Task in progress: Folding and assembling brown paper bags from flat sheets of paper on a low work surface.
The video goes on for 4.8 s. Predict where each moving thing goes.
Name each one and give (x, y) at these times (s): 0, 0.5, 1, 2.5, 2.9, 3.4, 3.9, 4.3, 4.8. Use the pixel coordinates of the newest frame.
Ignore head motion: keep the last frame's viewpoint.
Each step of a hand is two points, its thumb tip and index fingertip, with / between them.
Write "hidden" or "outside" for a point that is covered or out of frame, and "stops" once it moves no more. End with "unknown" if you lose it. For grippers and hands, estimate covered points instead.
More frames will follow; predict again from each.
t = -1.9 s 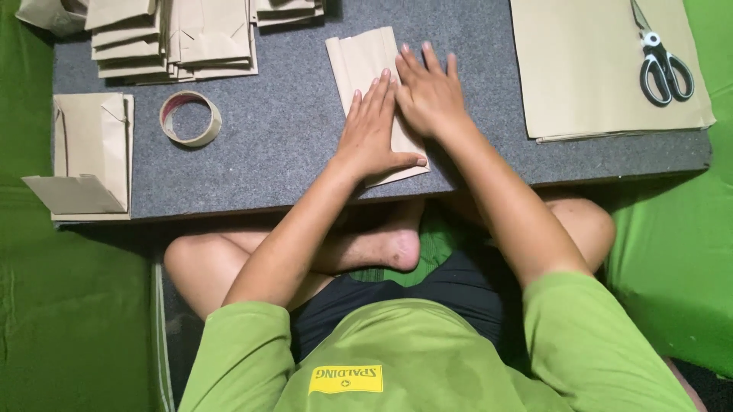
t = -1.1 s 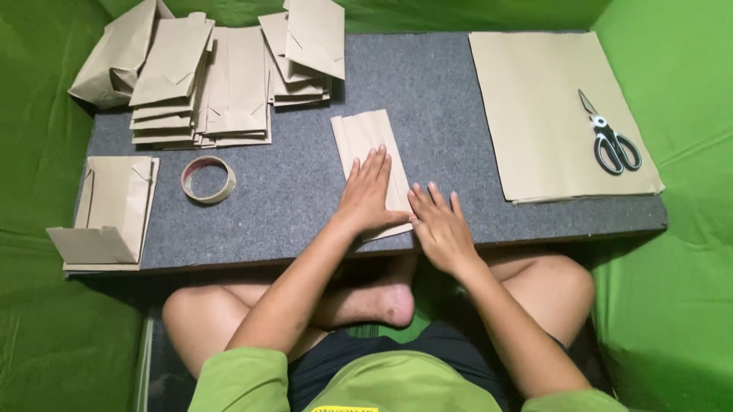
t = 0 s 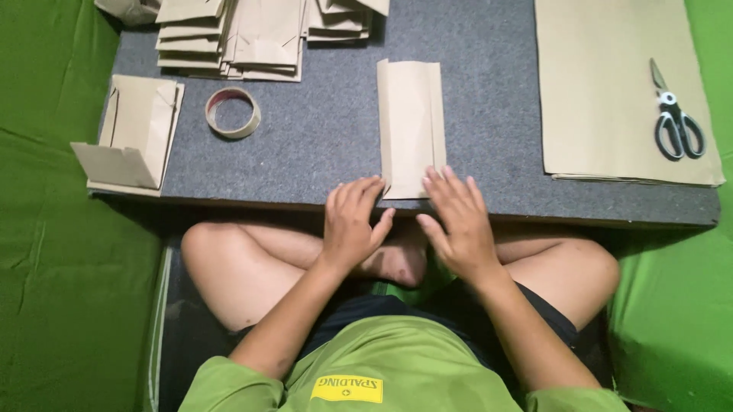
brown paper bag: (412, 129) (414, 130) (413, 129) (450, 99) (440, 153) (420, 134) (416, 135) stops
left hand: (393, 213)/(384, 184) (379, 229)/(385, 194) (389, 239)/(387, 207) (384, 165)/(393, 170) (439, 232)/(435, 212) (436, 232)/(444, 190) (439, 241)/(443, 188) (439, 244)/(442, 190) (431, 246)/(441, 197)
right hand: (418, 218)/(423, 179) (376, 199)/(387, 174) (355, 144)/(375, 118) (469, 211)/(466, 191) (446, 203)/(453, 181) (437, 189)/(448, 169) (423, 86)/(453, 67) (457, 186)/(457, 159) (426, 111)/(441, 95)

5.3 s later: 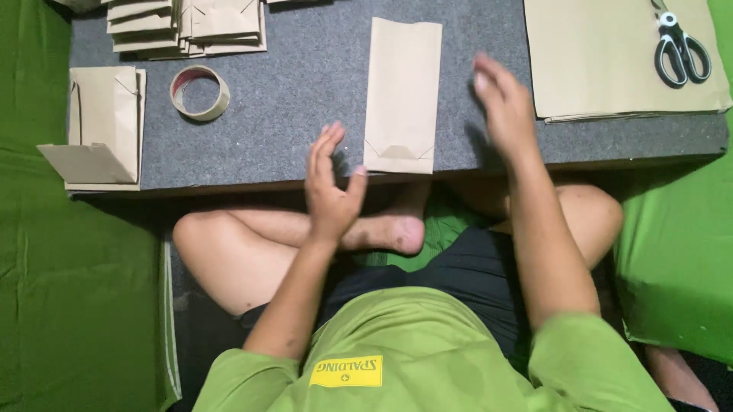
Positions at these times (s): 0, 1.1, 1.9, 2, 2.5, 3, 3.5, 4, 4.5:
brown paper bag: (402, 97) (400, 86) (407, 36) (412, 60) (390, 87) (399, 101) (401, 106) (398, 118) (402, 122)
left hand: (364, 165)/(345, 130) (384, 143)/(358, 98) (353, 121)/(363, 91) (404, 156)/(399, 130) (375, 49)/(371, 25) (376, 60)/(364, 23) (371, 62)/(367, 10) (367, 58)/(373, 37) (369, 64)/(380, 58)
right hand: (479, 80)/(476, 61) (427, 151)/(432, 119) (481, 102)/(471, 79) (492, 90)/(478, 74) (429, 56)/(451, 31) (433, 61)/(459, 24) (434, 70)/(466, 15) (431, 68)/(441, 66) (441, 64)/(430, 64)

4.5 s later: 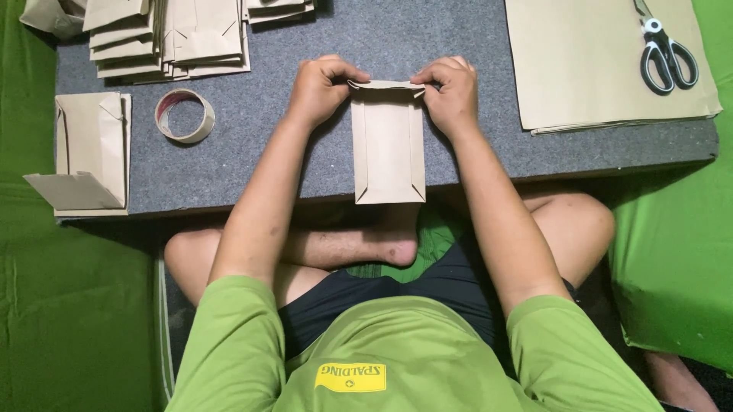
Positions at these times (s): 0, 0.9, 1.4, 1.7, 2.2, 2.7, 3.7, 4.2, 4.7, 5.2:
brown paper bag: (388, 141) (385, 144) (348, 143) (325, 122) (328, 122) (324, 125) (327, 120) stops
left hand: (354, 84)/(364, 79) (354, 93)/(357, 100) (384, 110)/(350, 92) (379, 127)/(364, 84) (364, 123)/(364, 87) (369, 128)/(363, 92) (373, 140)/(363, 85) (369, 150)/(363, 85) stops
right hand: (425, 83)/(414, 83) (427, 103)/(413, 91) (403, 134)/(401, 118) (389, 170)/(383, 150) (379, 124)/(377, 90) (374, 127)/(374, 92) (375, 140)/(388, 104) (395, 136)/(388, 98) (379, 162)/(384, 121) (379, 104)/(385, 57)

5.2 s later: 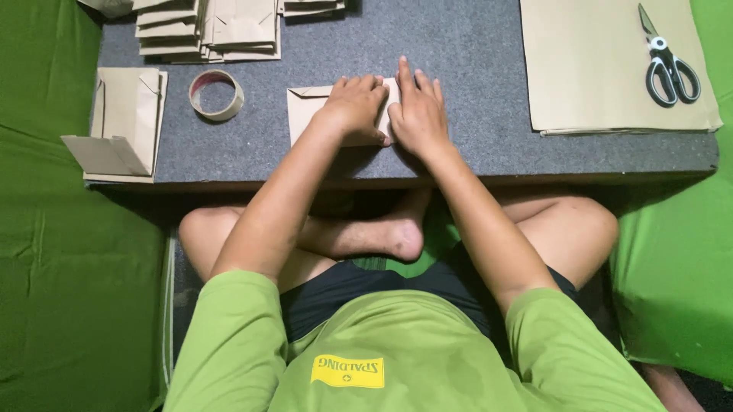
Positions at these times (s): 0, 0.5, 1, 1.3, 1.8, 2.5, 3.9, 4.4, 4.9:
brown paper bag: (347, 116) (347, 118) (346, 118) (346, 121) (348, 119) (345, 118) (381, 103) (392, 143) (387, 115)
left hand: (386, 147)/(384, 83) (387, 149)/(387, 93) (384, 147)/(385, 93) (388, 152)/(386, 96) (387, 148)/(388, 92) (385, 145)/(384, 92) (335, 142)/(317, 122) (333, 137)/(332, 148) (315, 143)/(298, 120)
right hand: (398, 104)/(408, 60) (396, 194)/(403, 145) (392, 141)/(399, 96) (408, 179)/(410, 144) (402, 148)/(401, 115) (395, 139)/(396, 95) (423, 129)/(455, 91) (436, 122)/(448, 117) (437, 124)/(448, 104)

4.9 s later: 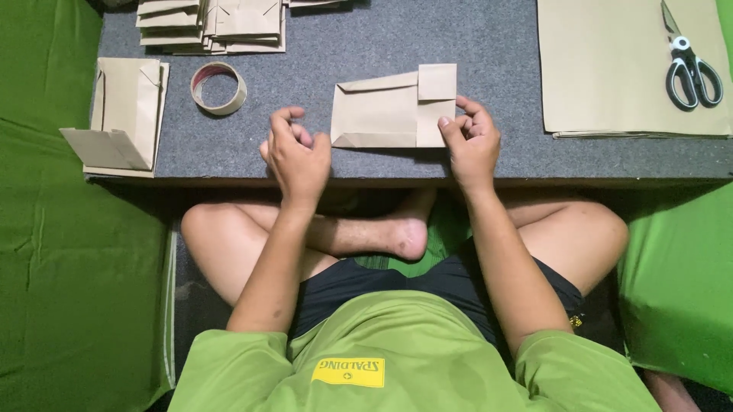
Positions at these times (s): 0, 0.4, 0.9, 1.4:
brown paper bag: (394, 110) (381, 112) stops
left hand: (320, 137)/(302, 113) (432, 115)/(431, 79) (421, 108)/(421, 77) (421, 109)/(421, 77)
right hand: (446, 120)/(457, 100) (431, 121)/(435, 99) (430, 104)/(437, 76) (427, 147)/(435, 113)

